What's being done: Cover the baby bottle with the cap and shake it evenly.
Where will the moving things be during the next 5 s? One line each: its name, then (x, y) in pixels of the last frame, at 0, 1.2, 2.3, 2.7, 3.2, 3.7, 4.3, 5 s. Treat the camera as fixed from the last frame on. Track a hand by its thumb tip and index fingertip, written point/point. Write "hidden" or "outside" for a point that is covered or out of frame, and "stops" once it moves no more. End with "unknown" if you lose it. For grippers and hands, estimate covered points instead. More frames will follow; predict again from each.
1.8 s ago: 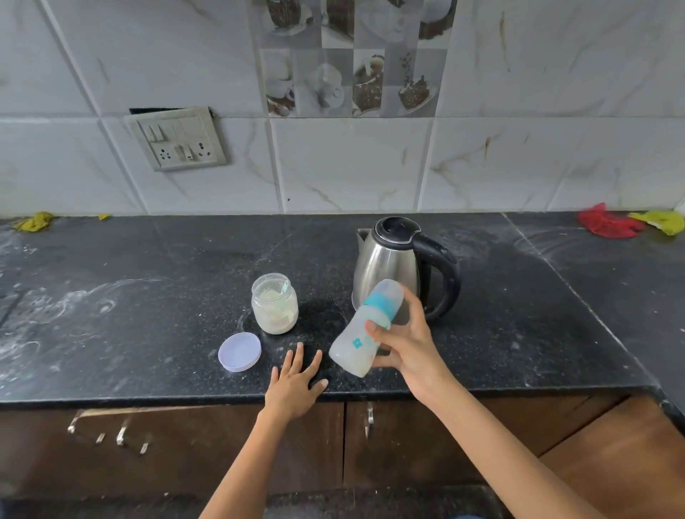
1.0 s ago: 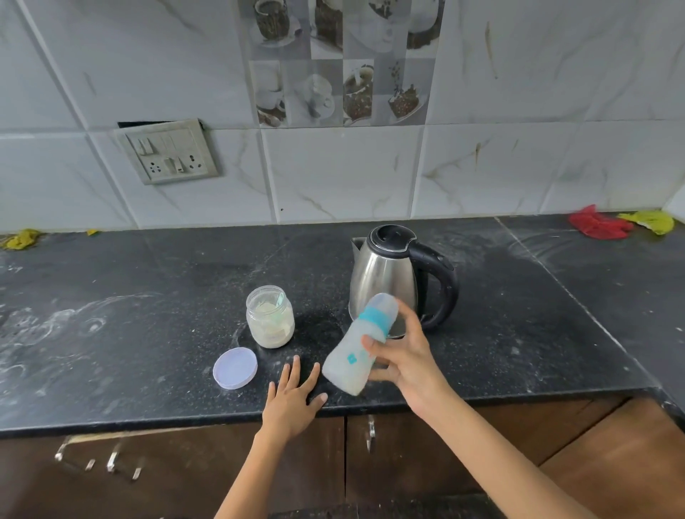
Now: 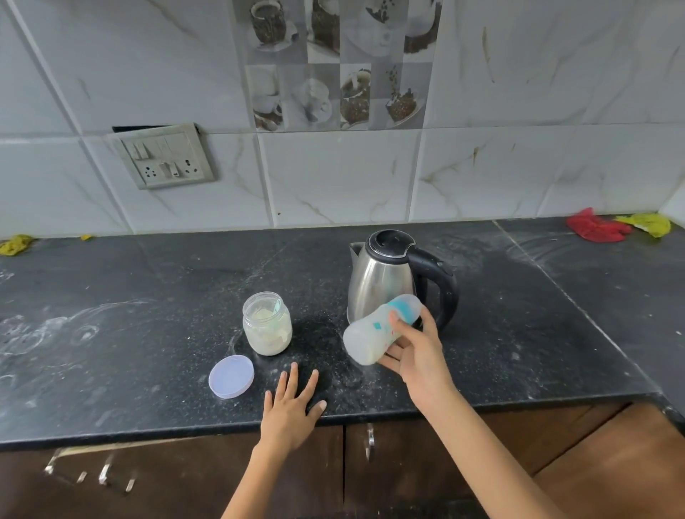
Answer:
baby bottle with teal collar and clear cap: (382, 329) (386, 322) (371, 333) (369, 334) (372, 327) (350, 363) (355, 348) (382, 323)
right hand: (376, 331)/(393, 301) (376, 333)/(403, 285) (365, 337)/(389, 297) (367, 335)/(390, 291) (364, 333)/(386, 296) (346, 363)/(361, 308) (353, 343)/(371, 303) (370, 329)/(390, 296)

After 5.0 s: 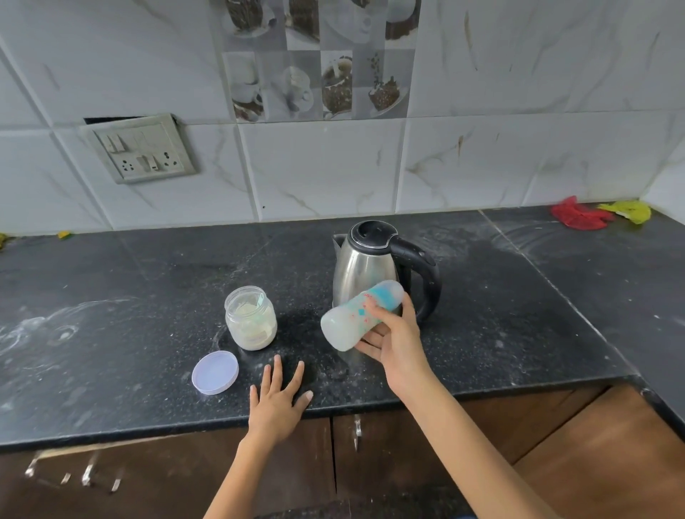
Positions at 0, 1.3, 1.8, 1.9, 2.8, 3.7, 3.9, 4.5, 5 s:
baby bottle with teal collar and clear cap: (363, 315) (363, 311) (356, 338) (368, 315) (368, 312) (353, 304) (342, 315) (344, 326) (331, 355)
right hand: (350, 321)/(371, 288) (377, 301)/(359, 296) (352, 337)/(376, 282) (356, 321)/(386, 273) (340, 324)/(377, 285) (348, 294)/(367, 278) (340, 302)/(360, 276) (343, 312)/(362, 285) (331, 333)/(354, 300)

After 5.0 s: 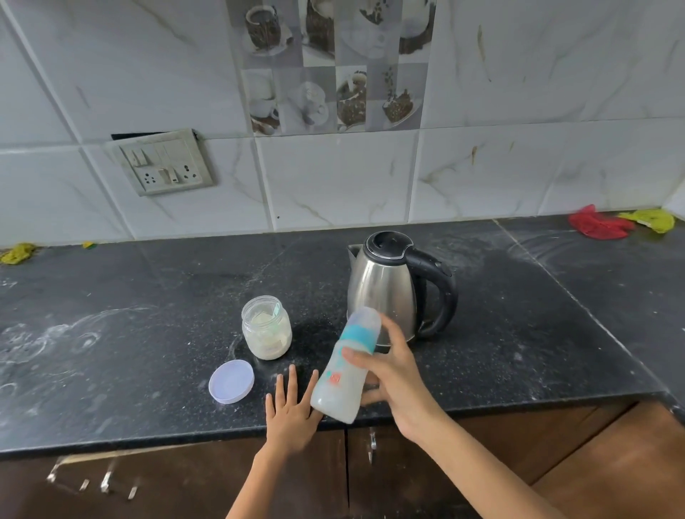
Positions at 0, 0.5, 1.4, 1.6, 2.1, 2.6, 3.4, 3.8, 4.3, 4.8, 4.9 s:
baby bottle with teal collar and clear cap: (348, 366) (371, 337) (373, 384) (366, 396) (353, 363) (342, 369) (368, 332) (332, 369) (348, 346) (363, 357) (359, 361)
right hand: (348, 343)/(371, 310) (369, 326)/(390, 306) (355, 355)/(350, 361) (362, 371)/(351, 375) (342, 361)/(376, 320) (329, 375)/(371, 322) (343, 351)/(383, 308) (328, 371)/(366, 311) (340, 351)/(378, 305) (351, 380)/(369, 328) (349, 383)/(368, 330)

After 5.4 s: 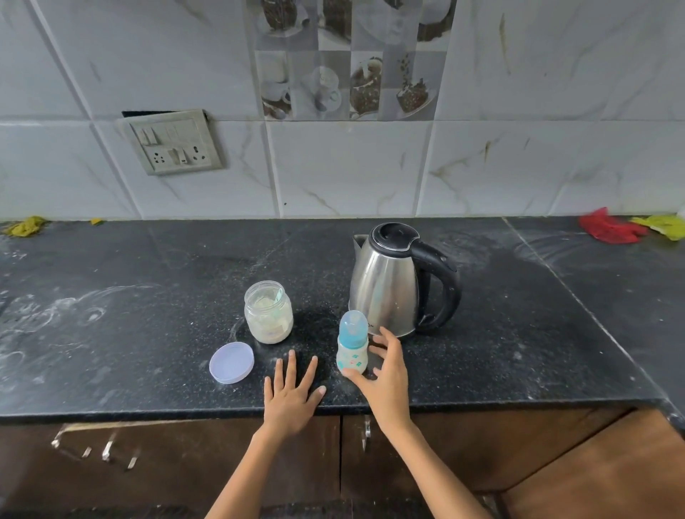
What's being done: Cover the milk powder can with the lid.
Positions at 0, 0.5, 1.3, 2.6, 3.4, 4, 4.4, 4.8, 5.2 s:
round lavender jar lid: (231, 363) (234, 362) (266, 336) (260, 299) (262, 280) (265, 293) (265, 293) (264, 284) (263, 296)
left hand: (321, 384)/(310, 354) (247, 377)/(225, 354) (275, 354)/(250, 305) (280, 313)/(258, 289) (282, 312)/(257, 288) (276, 310)/(255, 288) (280, 315)/(255, 288) (281, 316)/(255, 286) (275, 312)/(254, 285)
right hand: (347, 374)/(377, 336) (294, 376)/(297, 361) (274, 309)/(262, 318) (271, 310)/(246, 286) (250, 298)/(256, 265) (241, 302)/(272, 276) (241, 307)/(267, 278) (253, 294)/(251, 270) (249, 308)/(250, 279)

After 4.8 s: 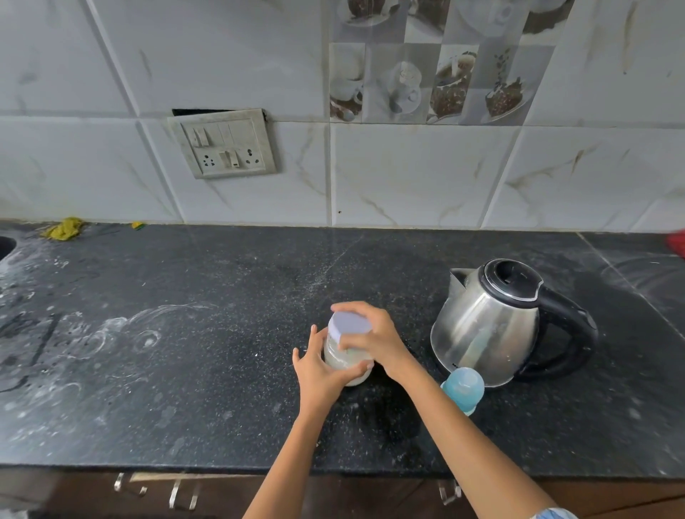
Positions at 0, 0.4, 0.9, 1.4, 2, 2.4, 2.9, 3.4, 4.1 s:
baby bottle with teal collar and clear cap: (460, 394) (460, 394) (460, 394) (460, 394) (460, 394) (460, 394) (460, 394) (455, 406) (413, 351)
left hand: (371, 364)/(338, 325) (366, 361)/(334, 323) (361, 357)/(335, 326) (352, 352)/(331, 323) (354, 351)/(335, 332) (366, 358)/(332, 329) (354, 350)/(332, 334) (356, 350)/(350, 332) (351, 351)/(350, 338)
right hand: (342, 339)/(335, 308) (332, 352)/(330, 316) (333, 342)/(367, 316) (318, 344)/(332, 317) (321, 339)/(332, 316) (325, 350)/(326, 319) (318, 331)/(344, 308) (433, 391)/(435, 362) (410, 350)/(399, 321)

